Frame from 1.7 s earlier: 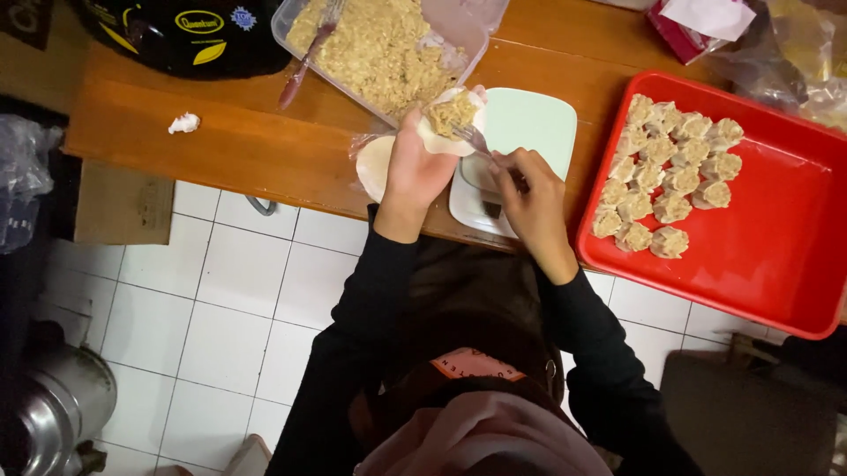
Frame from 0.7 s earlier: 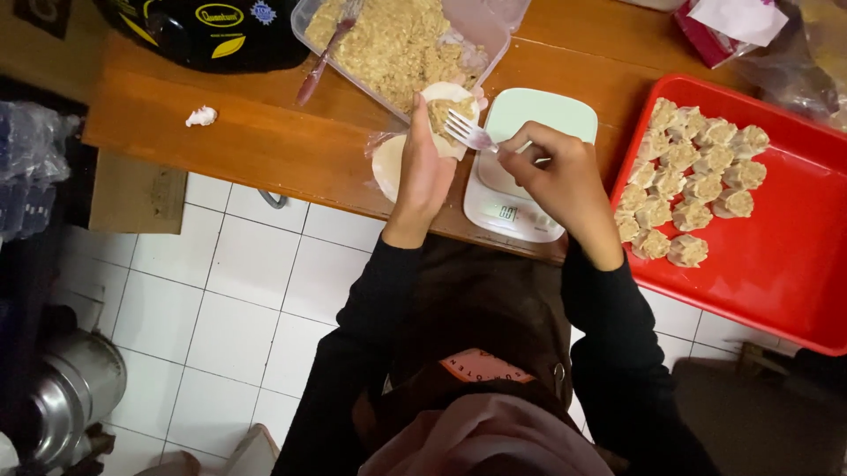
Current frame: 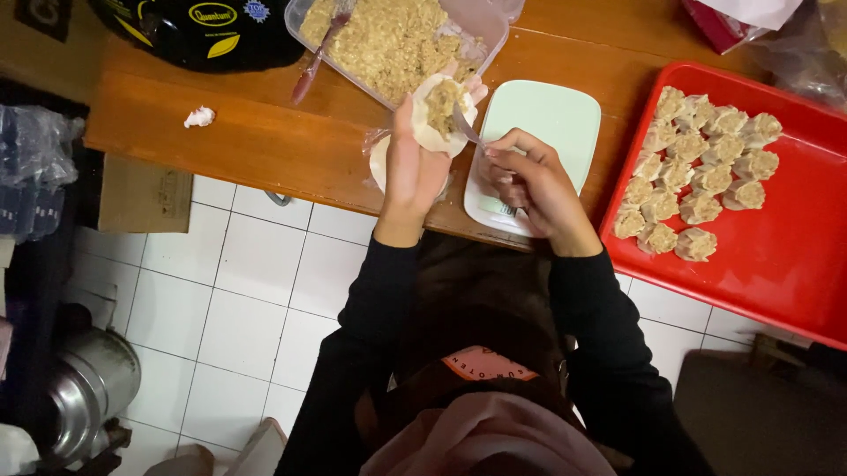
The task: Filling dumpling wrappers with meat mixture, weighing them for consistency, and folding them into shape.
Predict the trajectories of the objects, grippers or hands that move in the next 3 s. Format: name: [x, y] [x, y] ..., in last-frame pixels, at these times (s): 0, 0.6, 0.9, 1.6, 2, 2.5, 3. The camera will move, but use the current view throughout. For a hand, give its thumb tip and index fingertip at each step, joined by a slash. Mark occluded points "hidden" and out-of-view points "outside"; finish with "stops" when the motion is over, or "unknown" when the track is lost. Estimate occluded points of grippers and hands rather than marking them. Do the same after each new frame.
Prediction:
silver metal fork: [480, 143] [482, 168] [481, 154] [486, 127] [493, 128] [491, 59] [429, 51]
dumpling wrapper with meat filling: [443, 112] [454, 125] [447, 126] [455, 130] [451, 133] [421, 125] [404, 130]
left hand: [408, 88]/[435, 74] [428, 99]/[468, 85] [424, 100]/[457, 80] [425, 105]/[456, 89] [422, 104]/[450, 86] [383, 99]/[430, 76] [355, 106]/[410, 77]
right hand: [490, 154]/[487, 152] [491, 168]/[488, 167] [485, 170]/[483, 164] [498, 131]/[496, 137] [500, 125]/[499, 137] [546, 62]/[526, 65] [437, 43]/[439, 46]

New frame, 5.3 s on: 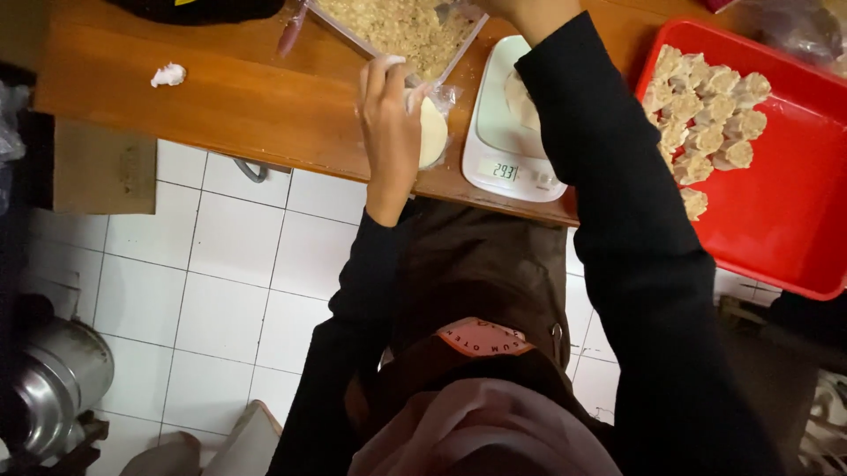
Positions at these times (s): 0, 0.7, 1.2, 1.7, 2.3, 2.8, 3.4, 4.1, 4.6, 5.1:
dumpling wrapper with meat filling: [521, 95] [521, 95] [521, 95] [545, 91] [542, 139] [571, 132] [577, 136] [578, 130] [568, 135] [576, 136]
left hand: [429, 83]/[414, 74] [427, 82]/[413, 75] [468, 112]/[474, 93] [493, 139]/[502, 120] [537, 149]/[541, 141] [592, 171]/[598, 109] [605, 176]/[630, 101] [604, 167]/[601, 98] [614, 175]/[628, 125] [623, 169]/[631, 96]

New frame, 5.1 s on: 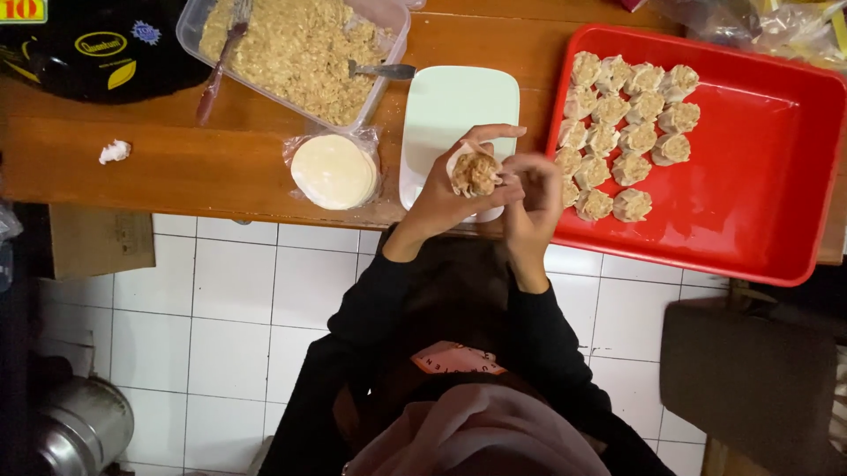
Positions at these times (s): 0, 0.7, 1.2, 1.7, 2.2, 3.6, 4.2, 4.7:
silver metal fork: [385, 70] [385, 70] [385, 70] [385, 70] [375, 67] [426, 69] [372, 38] [403, 62]
dumpling wrapper with meat filling: [474, 172] [469, 168] [466, 182] [460, 175] [326, 181] [340, 172] [330, 145] [325, 140]
left hand: [524, 198]/[520, 128] [519, 197]/[498, 109] [512, 201]/[516, 134] [508, 186]/[512, 129] [363, 158]/[360, 167] [376, 156]/[360, 169] [356, 135]/[344, 141] [351, 123]/[341, 136]
right hand: [507, 171]/[503, 170] [496, 171]/[498, 166] [485, 177]/[486, 173] [482, 172]/[485, 172] [386, 74]/[390, 64] [425, 81]/[438, 83] [370, 54]/[376, 59] [409, 79]/[409, 89]

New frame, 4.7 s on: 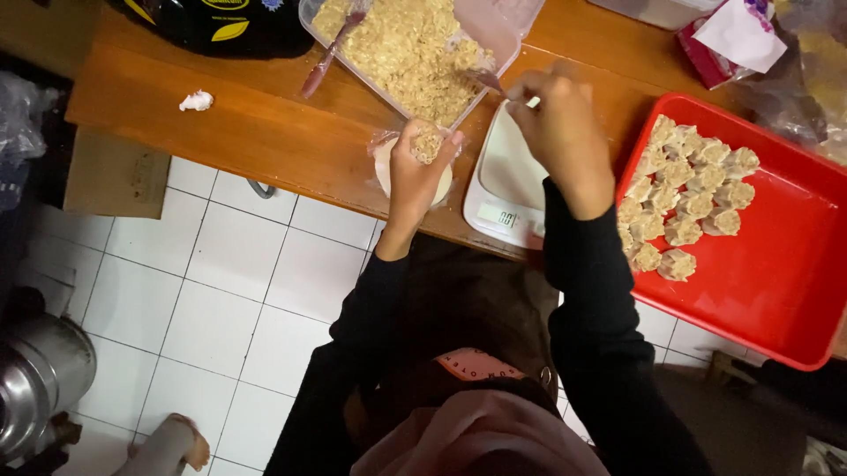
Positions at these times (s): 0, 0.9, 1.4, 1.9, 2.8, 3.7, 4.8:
silver metal fork: [500, 87] [536, 120] [527, 123] [631, 248] [673, 241] [596, 254] [645, 248]
dumpling wrapper with meat filling: [425, 143] [426, 141] [454, 162] [533, 218] [555, 212] [551, 210] [549, 208]
left hand: [457, 133]/[441, 142] [460, 132]/[436, 123] [490, 156]/[472, 157] [567, 233]/[555, 218] [590, 226]/[571, 210] [594, 204]/[570, 208] [588, 215]/[562, 204]
right hand: [516, 106]/[514, 114] [547, 134]/[548, 128] [536, 145]/[542, 130] [639, 262]/[641, 258] [685, 267]/[679, 256] [600, 277]/[595, 266] [652, 265]/[654, 263]

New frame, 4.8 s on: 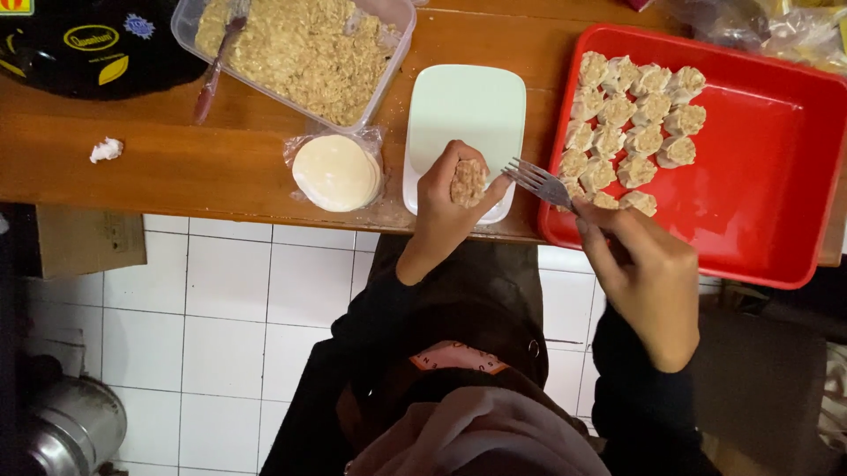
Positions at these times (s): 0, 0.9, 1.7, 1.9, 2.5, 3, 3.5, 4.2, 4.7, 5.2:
silver metal fork: [572, 205] [574, 216] [537, 216] [532, 211] [551, 235] [495, 222] [583, 216] [540, 202] [560, 195] [596, 188]
dumpling wrapper with meat filling: [467, 182] [474, 183] [476, 193] [476, 192] [467, 178] [456, 172] [470, 179] [488, 201] [493, 204] [476, 199]
left hand: [509, 181]/[479, 175] [514, 177]/[479, 173] [517, 180]/[494, 191] [517, 181]/[491, 188] [504, 158]/[478, 174] [486, 139]/[463, 157] [510, 179]/[489, 181] [523, 223]/[505, 205] [526, 223]/[508, 207] [515, 213]/[489, 200]
right hand: [583, 221]/[584, 218] [582, 224]/[589, 229] [535, 224]/[536, 223] [534, 221]/[535, 221] [557, 245]/[557, 249] [501, 243]/[496, 227] [586, 232]/[591, 229] [559, 197]/[547, 201] [579, 195]/[568, 202] [611, 194]/[600, 190]

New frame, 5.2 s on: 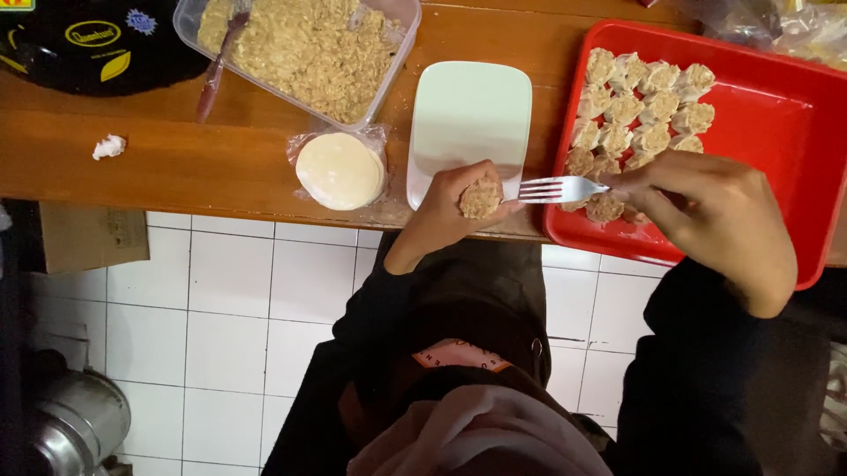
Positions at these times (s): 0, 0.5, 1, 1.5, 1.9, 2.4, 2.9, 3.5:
silver metal fork: [602, 188] [597, 189] [561, 187] [411, 82] [352, 65] [383, 69] stops
dumpling wrapper with meat filling: [480, 198] [481, 198] [484, 194] [360, 169] [297, 190] [524, 203] [705, 211] [687, 185]
left hand: [520, 213]/[493, 199] [518, 214]/[494, 200] [518, 206]/[495, 189] [394, 172]/[350, 127] [324, 193]/[283, 144] [479, 223]/[538, 137] [647, 228]/[666, 176] [636, 203]/[649, 170]
right hand: [617, 194]/[606, 190] [610, 198]/[601, 194] [586, 184]/[578, 187] [423, 76]/[437, 89] [380, 55]/[366, 51] [507, 217]/[533, 164] [678, 217]/[715, 199] [661, 199]/[696, 179]

